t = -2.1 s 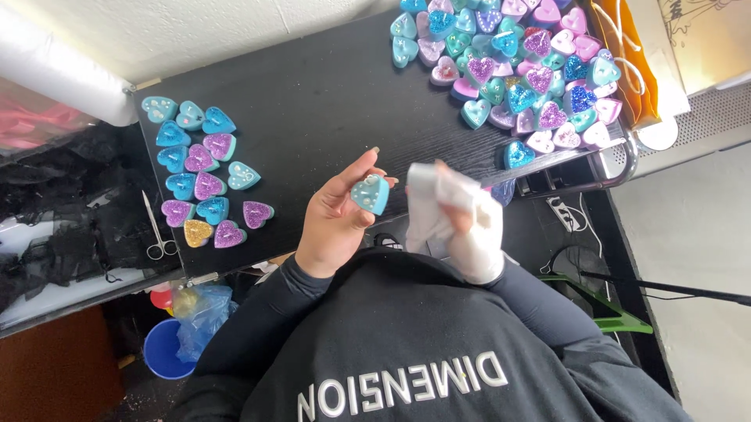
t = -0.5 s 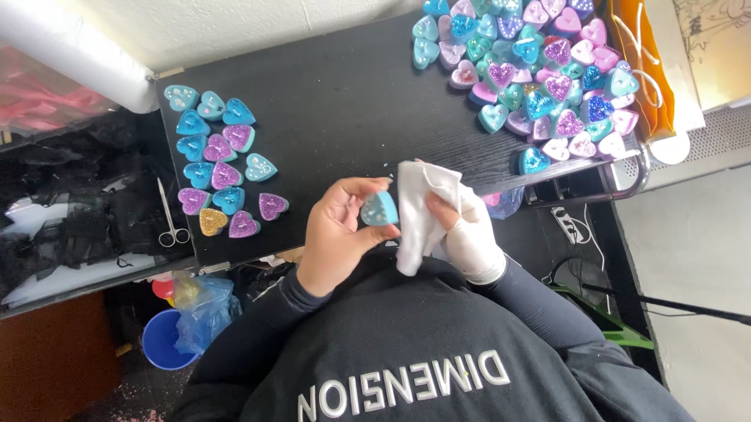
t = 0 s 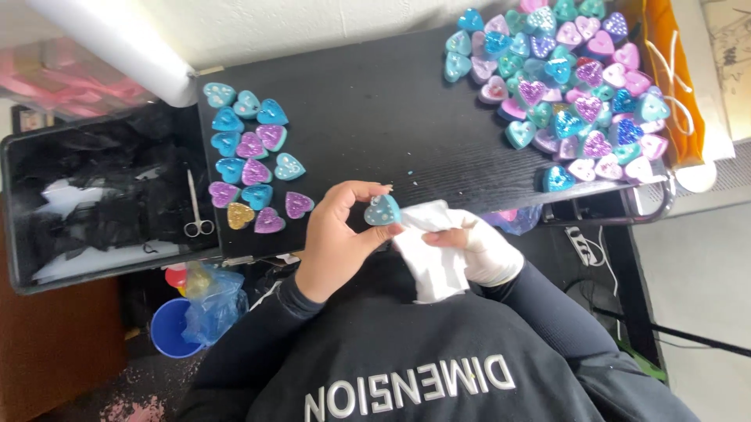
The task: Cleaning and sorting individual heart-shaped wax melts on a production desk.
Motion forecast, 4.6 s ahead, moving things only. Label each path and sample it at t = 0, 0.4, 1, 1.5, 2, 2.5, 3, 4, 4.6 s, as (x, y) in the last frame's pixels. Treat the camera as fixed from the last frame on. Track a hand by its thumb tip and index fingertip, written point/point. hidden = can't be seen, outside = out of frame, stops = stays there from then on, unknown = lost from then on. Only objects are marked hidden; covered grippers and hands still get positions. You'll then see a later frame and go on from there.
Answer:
light blue heart wax melt with pearls: (383, 211) (251, 83) (259, 82) stops
white wiping cloth: (429, 249) (475, 197) (481, 195) (507, 237) (517, 228) (474, 207) (446, 222) (444, 212) (469, 230)
purple glitter heart wax melt with mint base: (530, 93) (530, 93) (530, 93) (530, 93) (545, 98) (463, 189) (424, 195) (424, 200) (416, 198)
left hand: (403, 230)/(385, 192) (269, 92)/(245, 65) (301, 80)/(270, 61) (542, 119)/(531, 81) (554, 120)/(547, 86) (468, 212)/(462, 161) (429, 209)/(420, 169) (427, 215)/(429, 184) (425, 225)/(424, 182)
right hand: (432, 239)/(408, 221) (482, 186)/(469, 152) (491, 187)/(482, 149) (523, 232)/(511, 193) (532, 223)/(526, 187) (483, 203)/(476, 166) (459, 220)/(452, 176) (421, 239)/(416, 238) (454, 220)/(471, 210)

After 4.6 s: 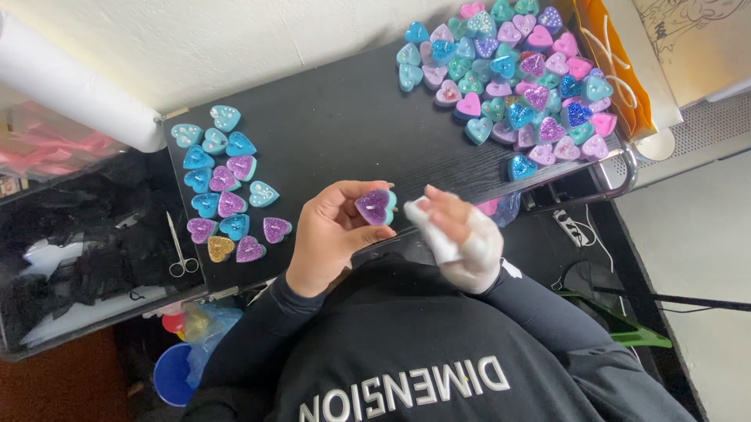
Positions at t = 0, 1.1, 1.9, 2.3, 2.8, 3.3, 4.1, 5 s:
white wiping cloth: (431, 230) (419, 239) (415, 226) (412, 228) (426, 204) (402, 221) (406, 237) (422, 222)
purple glitter heart wax melt with mint base: (375, 207) (379, 223) (381, 206) (376, 207) (365, 192) (383, 199) (381, 198) (370, 209)
left hand: (387, 232)/(381, 190) (394, 247)/(383, 212) (382, 226)/(376, 193) (388, 231)/(371, 197) (359, 217)/(361, 169) (380, 222)/(380, 179) (378, 223)/(374, 173) (389, 225)/(351, 195)
right hand: (417, 223)/(428, 211) (393, 247)/(401, 224) (399, 221)/(404, 212) (388, 232)/(395, 213) (424, 198)/(412, 189) (391, 223)/(385, 220) (395, 227)/(395, 219) (422, 225)/(410, 206)

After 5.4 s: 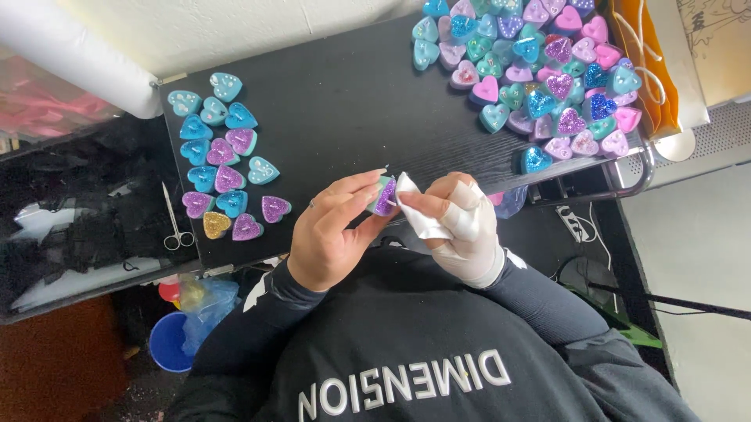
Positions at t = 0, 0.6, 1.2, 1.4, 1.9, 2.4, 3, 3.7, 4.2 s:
white wiping cloth: (419, 212) (426, 209) (437, 198) (423, 195) (419, 194) (419, 221) (417, 213) (413, 210) (423, 207)
purple glitter heart wax melt with mint base: (384, 197) (378, 196) (358, 178) (385, 184) (401, 188) (381, 187) (395, 189) (399, 175) (405, 193)
left hand: (396, 211)/(371, 191) (391, 212)/(358, 188) (337, 187)/(342, 147) (365, 193)/(373, 155) (391, 202)/(383, 151) (363, 191)/(365, 147) (375, 192)/(385, 151) (376, 176)/(384, 149) (402, 212)/(368, 138)
right hand: (407, 214)/(404, 193) (421, 220)/(415, 198) (447, 177)/(440, 153) (421, 194)/(424, 164) (403, 212)/(415, 180) (429, 175)/(410, 179) (415, 205)/(421, 193) (414, 194)/(418, 186) (421, 214)/(429, 205)

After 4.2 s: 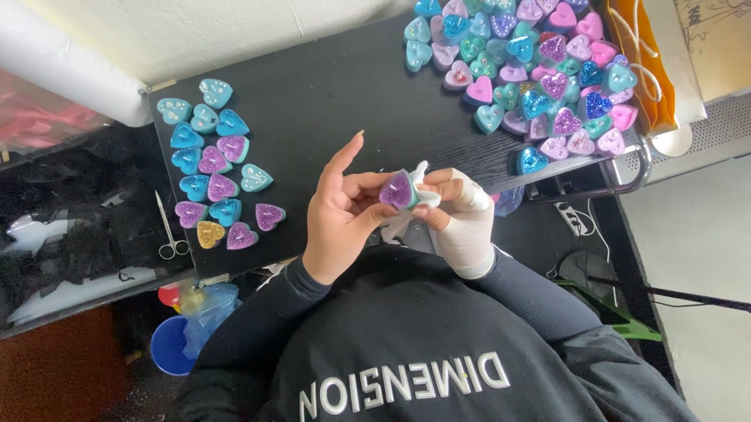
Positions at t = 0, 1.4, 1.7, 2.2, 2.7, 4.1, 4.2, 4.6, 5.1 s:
white wiping cloth: (417, 205) (405, 244) (420, 210) (400, 231) (395, 225) (400, 221) (403, 221) (403, 232) (408, 215)
purple glitter heart wax melt with mint base: (398, 191) (403, 215) (403, 213) (377, 202) (387, 194) (381, 207) (379, 212) (369, 214) (362, 216)
left hand: (395, 210)/(359, 136) (410, 237)/(371, 168) (398, 235)/(355, 164) (379, 226)/(348, 154) (377, 212)/(362, 153) (380, 231)/(337, 186) (379, 236)/(330, 185) (363, 238)/(318, 171) (344, 209)/(354, 152)
right hand: (414, 212)/(423, 204) (421, 218)/(417, 201) (442, 176)/(439, 171) (404, 219)/(402, 200) (398, 214)/(401, 187) (408, 220)/(410, 179) (408, 220)/(409, 181) (408, 221)/(400, 220) (422, 223)/(418, 219)

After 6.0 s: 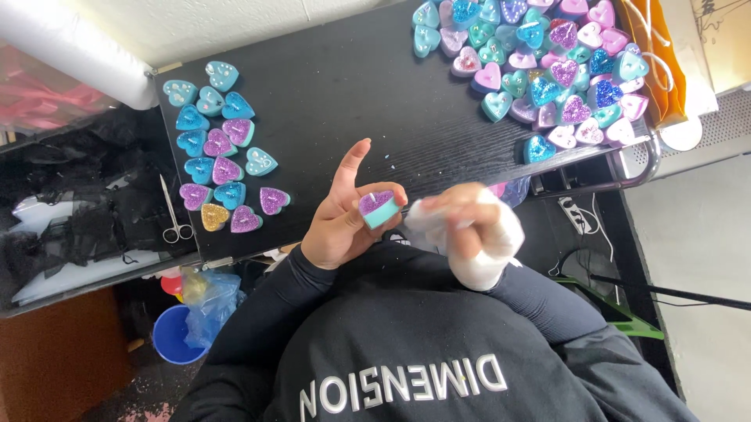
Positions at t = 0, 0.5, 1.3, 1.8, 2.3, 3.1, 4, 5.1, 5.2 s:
white wiping cloth: (427, 223) (421, 197) (420, 197) (427, 215) (382, 231) (424, 185) (414, 217) (444, 231) (458, 228)
purple glitter heart wax melt with mint base: (378, 207) (396, 187) (378, 186) (393, 209) (369, 186) (152, 116) (179, 104) stops
left hand: (358, 202)/(365, 144) (385, 194)/(364, 137) (365, 190)/(360, 138) (386, 223)/(368, 152) (368, 205)/(328, 155) (170, 124)/(137, 103) (409, 205)/(402, 198) (409, 222)/(429, 222) (422, 222)/(445, 220)
right hand: (453, 216)/(450, 214) (420, 206)/(418, 191) (399, 251)/(383, 247) (448, 204)/(460, 202) (405, 234)/(411, 243) (452, 147)/(456, 132) (446, 170)/(430, 137) (471, 223)/(448, 219) (491, 213)/(461, 220)

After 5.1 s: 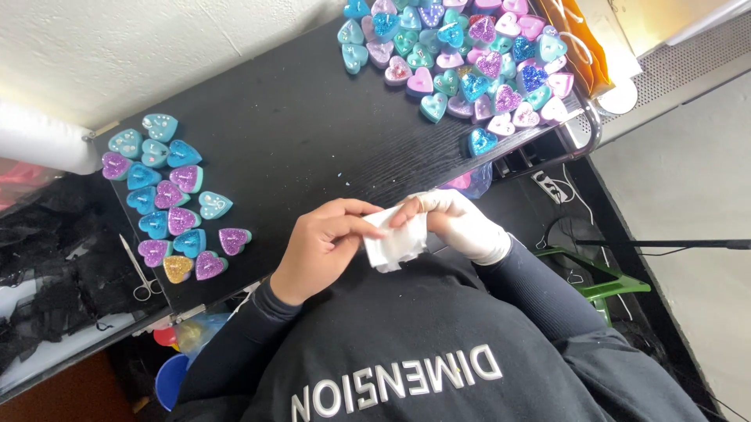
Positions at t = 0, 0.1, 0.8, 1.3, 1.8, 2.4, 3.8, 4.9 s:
white wiping cloth: (395, 238) (406, 233) (498, 196) (485, 190) (403, 215) (403, 225) (417, 222) (403, 212)
blue glitter heart wax melt: (481, 141) (481, 141) (481, 141) (448, 169) (370, 222) (366, 224) (373, 239) (374, 232)
left hand: (360, 235)/(379, 232) (372, 233)/(392, 228) (492, 165)/(478, 124) (456, 185)/(450, 150) (366, 235)/(360, 195) (378, 248)/(353, 204) (363, 277)/(370, 217) (386, 259)/(372, 207)
right hand: (422, 225)/(398, 225) (434, 212)/(406, 225) (507, 193)/(509, 141) (485, 194)/(478, 149) (395, 217)/(407, 219) (402, 234)/(416, 228) (424, 219)/(433, 206) (404, 223)/(416, 229)

